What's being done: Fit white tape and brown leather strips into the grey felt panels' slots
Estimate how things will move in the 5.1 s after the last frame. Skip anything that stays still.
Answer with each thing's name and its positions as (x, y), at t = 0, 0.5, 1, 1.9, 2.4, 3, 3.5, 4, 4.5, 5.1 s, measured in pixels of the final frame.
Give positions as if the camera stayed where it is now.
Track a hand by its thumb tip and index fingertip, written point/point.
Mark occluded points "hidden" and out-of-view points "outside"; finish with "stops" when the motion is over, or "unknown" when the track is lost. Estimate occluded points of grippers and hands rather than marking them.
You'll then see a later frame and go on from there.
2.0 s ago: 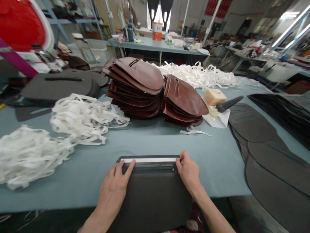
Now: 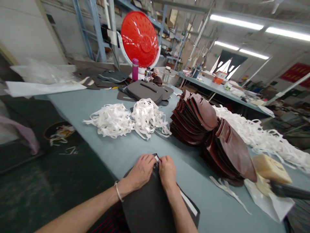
grey felt panel with brown leather backing: (155, 204) (155, 203) (153, 210) (152, 213) (156, 212) (155, 208) stops
white tape strip: (182, 194) (181, 192) (172, 180) (174, 185) (172, 178) hidden hidden (175, 178) stops
white tape strip: hidden hidden hidden hidden hidden hidden hidden (170, 168) (165, 191) (165, 202)
left hand: (153, 166)/(158, 164) (152, 166)/(159, 160) (153, 167)/(163, 161) (154, 168)/(164, 163) (150, 161)/(157, 158) (130, 141)/(136, 136) (124, 134)/(128, 125) (123, 132)/(124, 123) (173, 181)/(172, 185) (154, 185)/(151, 190)
right hand: (162, 161)/(160, 163) (163, 161)/(159, 161) (179, 188)/(173, 184) (192, 216)/(188, 204) (194, 204)/(193, 208) (142, 143)/(138, 142) (132, 130)/(130, 130) (174, 162)/(175, 165) (166, 183)/(166, 189) (181, 216)/(179, 221)

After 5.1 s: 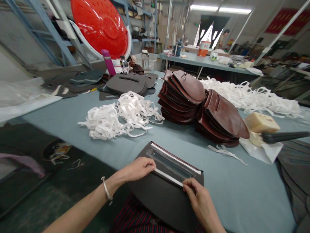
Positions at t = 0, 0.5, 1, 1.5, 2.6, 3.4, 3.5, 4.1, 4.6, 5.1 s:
grey felt panel with brown leather backing: (165, 188) (165, 188) (165, 188) (165, 188) (166, 185) (158, 175) (158, 176) (155, 176) (160, 181) (156, 182)
white tape strip: (169, 177) (170, 168) (171, 168) (172, 167) (173, 168) (162, 155) (161, 156) (172, 167) (165, 162) (175, 171)
left hand: (155, 167)/(154, 172) (150, 155)/(151, 158) (149, 155)/(150, 157) (152, 159)/(155, 157) (158, 173)/(168, 164) (147, 143)/(147, 134) (147, 145)/(147, 137) (148, 153)/(154, 148) (147, 155)/(154, 149) (148, 157)/(155, 152)
right hand: (185, 184)/(184, 188) (190, 180)/(190, 184) (192, 180)/(192, 184) (195, 180)/(195, 185) (190, 180)/(184, 174) (175, 165)/(174, 166) (174, 164)/(173, 166) (155, 153)/(151, 151) (182, 180)/(177, 174) (157, 158)/(154, 155)

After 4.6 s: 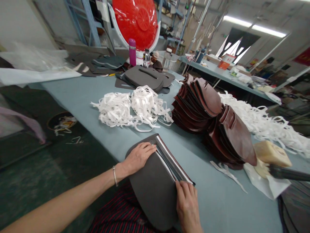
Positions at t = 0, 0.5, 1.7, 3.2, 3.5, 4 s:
grey felt panel with brown leather backing: (156, 183) (152, 183) (158, 184) (152, 181) (153, 181) (163, 170)
white tape strip: (166, 165) (175, 178) (171, 168) (157, 152) (159, 155) (171, 170)
left hand: (150, 154)/(158, 149) (151, 156)/(158, 152) (160, 168)/(163, 155) (152, 152)/(157, 147) (155, 161)/(159, 152) (171, 164)/(173, 154)
right hand: (180, 189)/(175, 181) (159, 160)/(157, 155) (181, 195)/(177, 183) (160, 162)/(157, 156) (162, 164)/(159, 162) (163, 177)/(160, 178)

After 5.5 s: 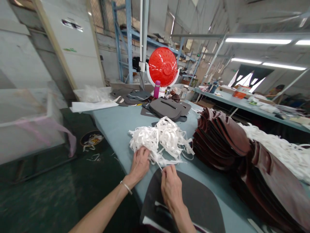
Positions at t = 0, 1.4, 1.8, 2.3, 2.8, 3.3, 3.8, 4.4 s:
white tape strip: (159, 166) (209, 225) (189, 227) (180, 227) (181, 226) (182, 225) stops
left hand: (146, 159)/(151, 150) (206, 217)/(199, 221) (172, 200)/(168, 206) (180, 218)/(179, 228) (164, 197)/(162, 202) (160, 193)/(159, 197) (161, 195)/(163, 196) (160, 224)/(173, 211)
right hand: (167, 172)/(163, 174) outside/(213, 230) outside outside outside outside outside outside

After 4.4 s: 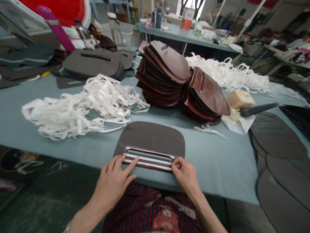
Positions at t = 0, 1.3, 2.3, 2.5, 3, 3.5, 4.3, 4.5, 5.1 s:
white tape strip: (149, 159) (146, 153) (157, 162) (138, 152) (152, 157) (152, 157) (148, 157) (153, 159) (151, 158)
left hand: (131, 172)/(138, 158) (129, 156)/(132, 147) (127, 155)/(129, 146) (128, 156)/(131, 146) (131, 155)/(133, 148) (131, 156)/(137, 148) (129, 156)/(137, 149) (132, 158)/(140, 150) (144, 159)/(146, 145)
right hand: (175, 164)/(174, 169) (164, 154)/(162, 157) (135, 151)/(131, 149) (151, 160)/(146, 155) (175, 169)/(171, 169) (172, 170)/(166, 168) (165, 171)/(159, 163) (172, 176)/(166, 169) (162, 182)/(162, 165)

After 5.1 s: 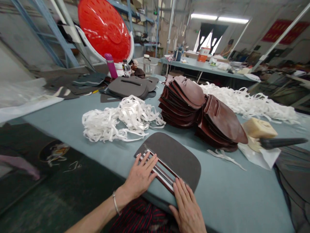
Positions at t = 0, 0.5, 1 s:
white tape strip: (163, 173) (160, 169) (157, 167)
left hand: (156, 173)/(161, 159) (150, 169)/(156, 159) (155, 170)/(159, 160)
right hand: (170, 202)/(173, 183) (170, 175)/(165, 171) (165, 171)/(159, 162)

